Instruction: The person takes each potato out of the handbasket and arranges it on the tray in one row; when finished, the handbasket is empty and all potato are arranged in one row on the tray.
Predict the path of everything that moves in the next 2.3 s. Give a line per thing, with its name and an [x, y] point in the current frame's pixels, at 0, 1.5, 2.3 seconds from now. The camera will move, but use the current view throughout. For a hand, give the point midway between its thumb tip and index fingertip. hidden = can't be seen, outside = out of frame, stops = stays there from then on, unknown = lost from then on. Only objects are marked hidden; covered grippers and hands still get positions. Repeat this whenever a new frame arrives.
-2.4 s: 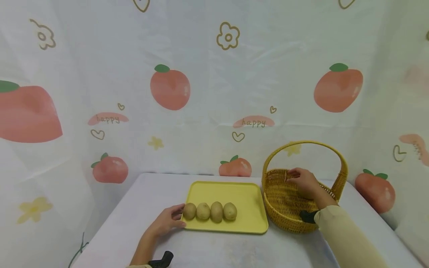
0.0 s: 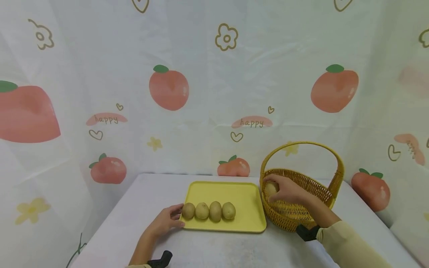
brown oval potato: [271, 191] [241, 211] [241, 211]
right hand: [264, 192] [236, 211] [233, 210]

